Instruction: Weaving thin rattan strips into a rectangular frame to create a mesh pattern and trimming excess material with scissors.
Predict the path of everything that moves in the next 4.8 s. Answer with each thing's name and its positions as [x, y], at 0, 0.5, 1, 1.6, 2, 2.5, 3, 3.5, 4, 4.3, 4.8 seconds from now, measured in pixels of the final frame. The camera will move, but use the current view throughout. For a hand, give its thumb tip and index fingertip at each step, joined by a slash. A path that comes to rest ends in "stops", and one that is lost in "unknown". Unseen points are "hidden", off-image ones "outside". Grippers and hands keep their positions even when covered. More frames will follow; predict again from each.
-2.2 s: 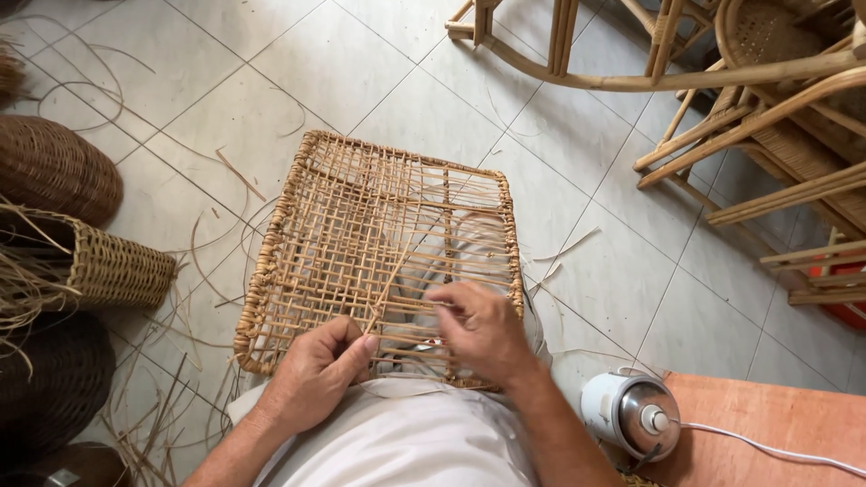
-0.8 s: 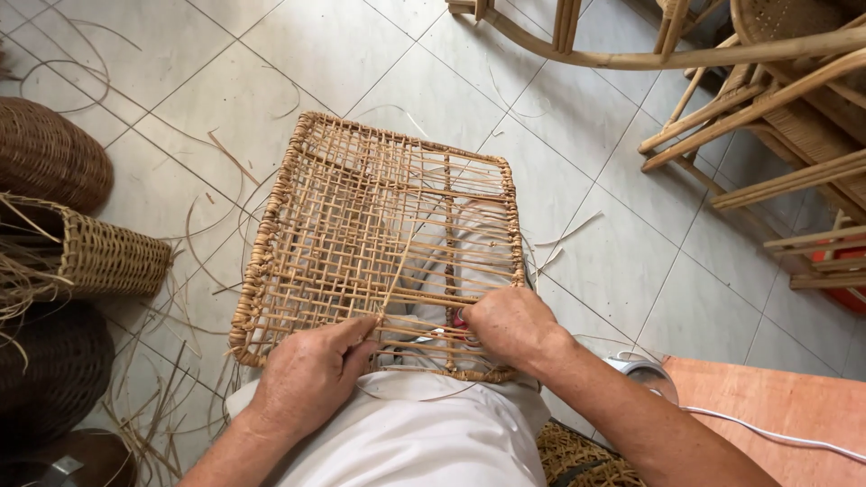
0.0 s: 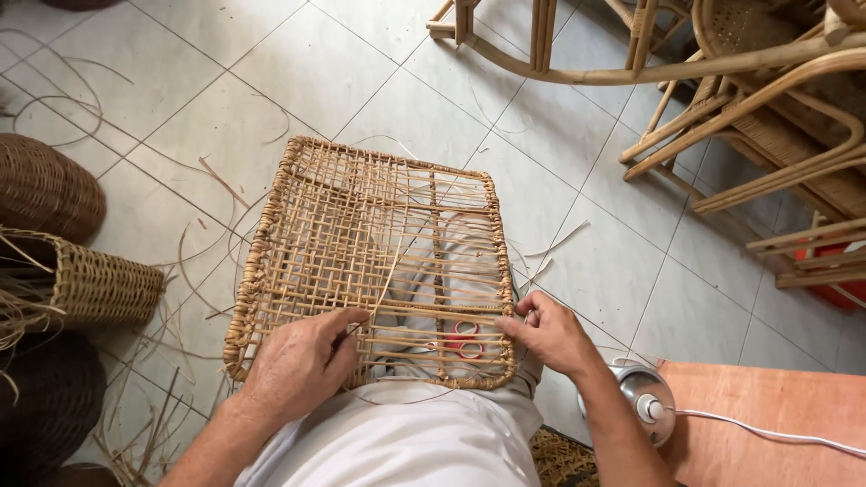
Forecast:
red-handled scissors: [448, 344] [448, 344] [448, 344] [468, 339] [484, 340] [566, 348] [474, 346] [413, 330] [408, 327] [400, 329] [399, 335]
thin rattan weaving strip: [390, 273] [381, 268] [381, 270] [382, 274] [372, 277] [383, 281] stops
left hand: [346, 344]/[360, 318] [326, 349]/[344, 319] [326, 348]/[344, 322] [337, 327]/[339, 324] [336, 333]/[343, 326] [354, 345]/[358, 329] [355, 345]/[354, 341] [355, 343]/[354, 333] [359, 341]/[355, 347] [359, 346]/[357, 339] [359, 348]/[360, 341]
right hand: [503, 324]/[517, 322] [522, 319]/[516, 291] [520, 315]/[516, 300] [482, 335]/[485, 332] [502, 350]/[514, 350] [585, 361]/[591, 359] [484, 375]/[499, 359] [438, 355]/[454, 332] [439, 349]/[451, 326] [426, 351]/[450, 337] [428, 361]/[452, 346]

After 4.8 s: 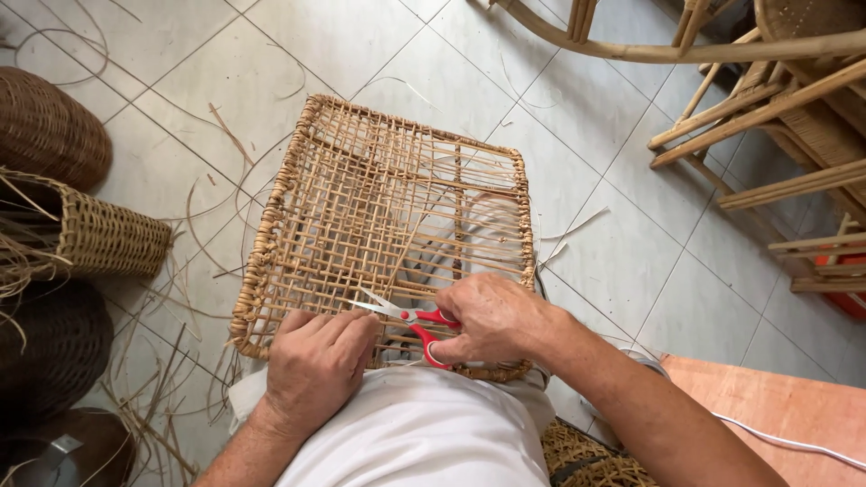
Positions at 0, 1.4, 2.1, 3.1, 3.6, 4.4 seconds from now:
red-handled scissors: [411, 318] [434, 300] [404, 319] [426, 321] [410, 327] [591, 356]
left hand: [371, 331]/[372, 324] [364, 317]/[362, 312] [365, 327]/[363, 331] [359, 325]/[359, 328] [359, 329]/[360, 329] [372, 367]/[364, 354]
right hand: [441, 350]/[468, 336] [434, 342]/[466, 344] [421, 352]/[438, 333] [434, 359]/[455, 347] [426, 354]/[450, 351] [580, 371]/[608, 385]

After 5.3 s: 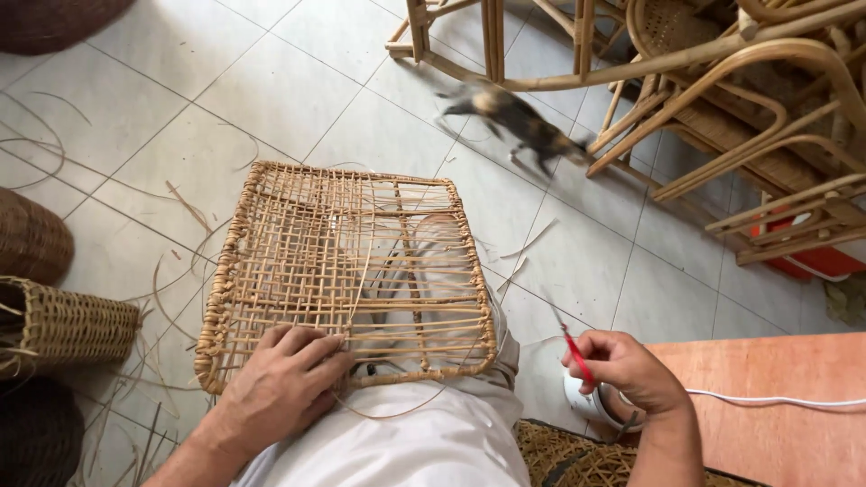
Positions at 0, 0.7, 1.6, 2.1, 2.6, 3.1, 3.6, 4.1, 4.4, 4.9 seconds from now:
rectangular woven rattan frame: [349, 273] [353, 264] [352, 264] [354, 272] [359, 280] [327, 294] [325, 286] [323, 282] [320, 285] [322, 290]
red-handled scissors: [571, 345] [452, 372] [470, 363] stops
thin rattan weaving strip: [361, 284] [361, 271] [369, 270] [387, 276] [376, 275] [349, 275] [342, 276] stops
left hand: [336, 397]/[354, 357] [345, 380]/[359, 341] [371, 384]/[359, 370] [419, 397]/[420, 383] [256, 258]/[268, 262] [215, 314]/[223, 304] [329, 237]/[325, 210] [339, 224]/[316, 209] [337, 225]/[318, 198] [317, 182]/[300, 164]
right hand: [569, 369]/[578, 369] [471, 377]/[470, 364] [505, 252]/[480, 261] [376, 331]/[403, 331] [371, 329]/[388, 343] [378, 335]/[386, 338] [358, 339]/[369, 341] [360, 344]/[371, 342] [361, 349]/[372, 348] [363, 353]/[376, 354]

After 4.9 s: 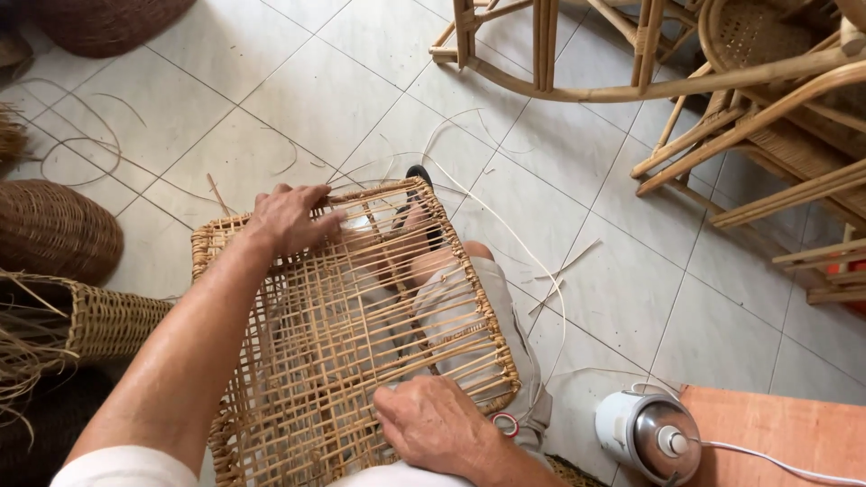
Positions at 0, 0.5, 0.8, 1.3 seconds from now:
left hand: [346, 214]/[330, 190] [329, 193]/[322, 203] [346, 214]/[343, 199] [359, 320]/[371, 295]
right hand: [386, 416]/[400, 420] [394, 425]/[404, 421] [386, 406]/[401, 408] [393, 402]/[404, 402]

